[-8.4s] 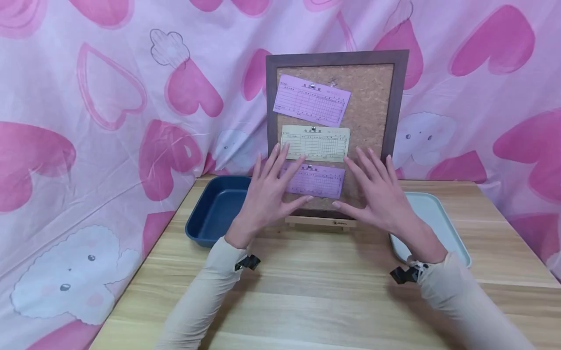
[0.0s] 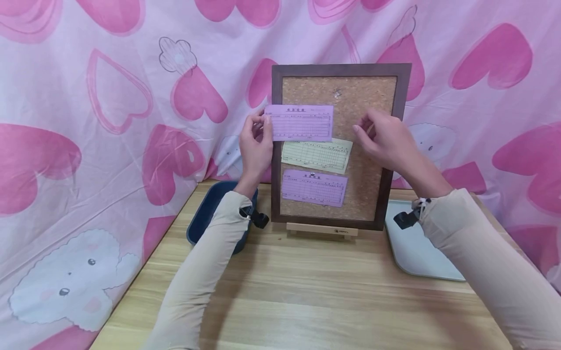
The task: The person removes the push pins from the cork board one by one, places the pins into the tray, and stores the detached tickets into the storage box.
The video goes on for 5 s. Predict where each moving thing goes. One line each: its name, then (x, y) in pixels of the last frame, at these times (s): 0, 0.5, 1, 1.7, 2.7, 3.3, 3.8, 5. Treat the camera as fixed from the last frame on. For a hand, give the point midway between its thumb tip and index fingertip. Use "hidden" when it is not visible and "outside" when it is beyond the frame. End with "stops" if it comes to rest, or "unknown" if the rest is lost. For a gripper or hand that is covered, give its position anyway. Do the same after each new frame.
purple paper ticket: (300, 123) (293, 128) (283, 142) (272, 161) (253, 190) (238, 206) (230, 209) (234, 220)
small metal push pin: hidden hidden hidden (413, 168) (407, 189) (406, 202) (405, 213) hidden
left hand: (268, 120) (261, 130) (252, 145) (238, 157) (236, 167) (230, 178) (227, 186) (236, 202)
right hand: (359, 127) (373, 143) (394, 155) (416, 175) (413, 192) (412, 206) (410, 217) (415, 226)

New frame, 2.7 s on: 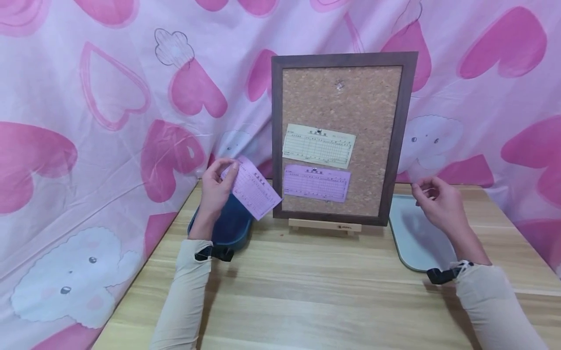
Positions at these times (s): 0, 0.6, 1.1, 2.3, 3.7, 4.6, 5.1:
purple paper ticket: (253, 189) (239, 206) (232, 209) (236, 219) (238, 224) stops
small metal push pin: (412, 184) (410, 197) (410, 208) hidden (410, 222) (410, 222) hidden
left hand: (236, 164) (231, 175) (228, 183) (237, 198) (239, 186) (250, 174) (261, 174)
right hand: (418, 186) (416, 201) (414, 211) (420, 221) (414, 210) (415, 188) (407, 183)

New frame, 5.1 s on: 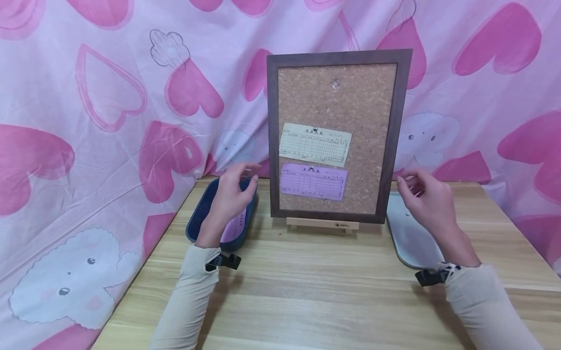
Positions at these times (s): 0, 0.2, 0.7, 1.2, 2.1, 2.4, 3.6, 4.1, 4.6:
left hand: (258, 173) (262, 172) (270, 167) (277, 150) (288, 131) (289, 130) (286, 137) stops
right hand: (404, 180) (397, 181) (379, 179) (356, 166) (325, 139) (319, 135) stops

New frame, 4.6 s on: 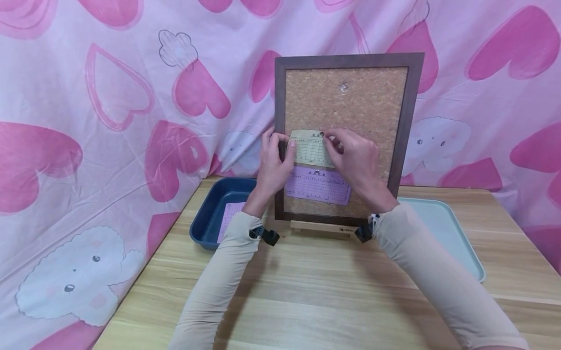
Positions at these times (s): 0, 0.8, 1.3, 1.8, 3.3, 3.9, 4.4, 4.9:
pale yellow paper ticket: (314, 149) (314, 149) (313, 148) (311, 149) (315, 151) (311, 155) (293, 158) (280, 163)
left hand: (292, 142) (293, 143) (294, 143) (294, 143) (287, 147) (280, 152) (264, 156) (251, 161)
right hand: (326, 134) (327, 135) (325, 133) (321, 139) (335, 146) (353, 156) (372, 164) (394, 173)

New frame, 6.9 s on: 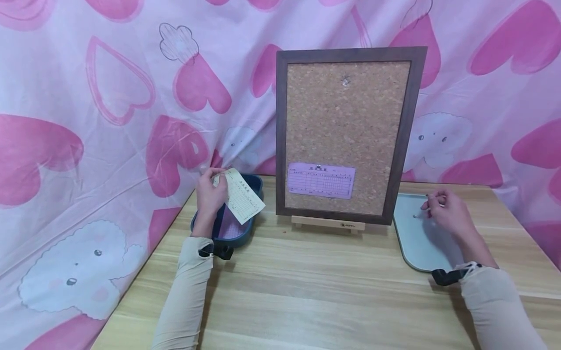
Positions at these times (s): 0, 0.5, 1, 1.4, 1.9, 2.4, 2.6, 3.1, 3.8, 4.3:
pale yellow paper ticket: (240, 195) (231, 202) (234, 205) (240, 206) stops
small metal push pin: (427, 196) (422, 209) (419, 213) (418, 212) (416, 212) (416, 212) (416, 212) (416, 212) (416, 212) hidden
left hand: (222, 173) (216, 176) (225, 181) (234, 186) (239, 187) (239, 183) (241, 181) (257, 173) (273, 175) (286, 176)
right hand: (433, 197) (431, 212) (427, 215) (428, 214) (426, 213) (430, 202) (431, 197) (432, 183) (427, 175) (398, 184)

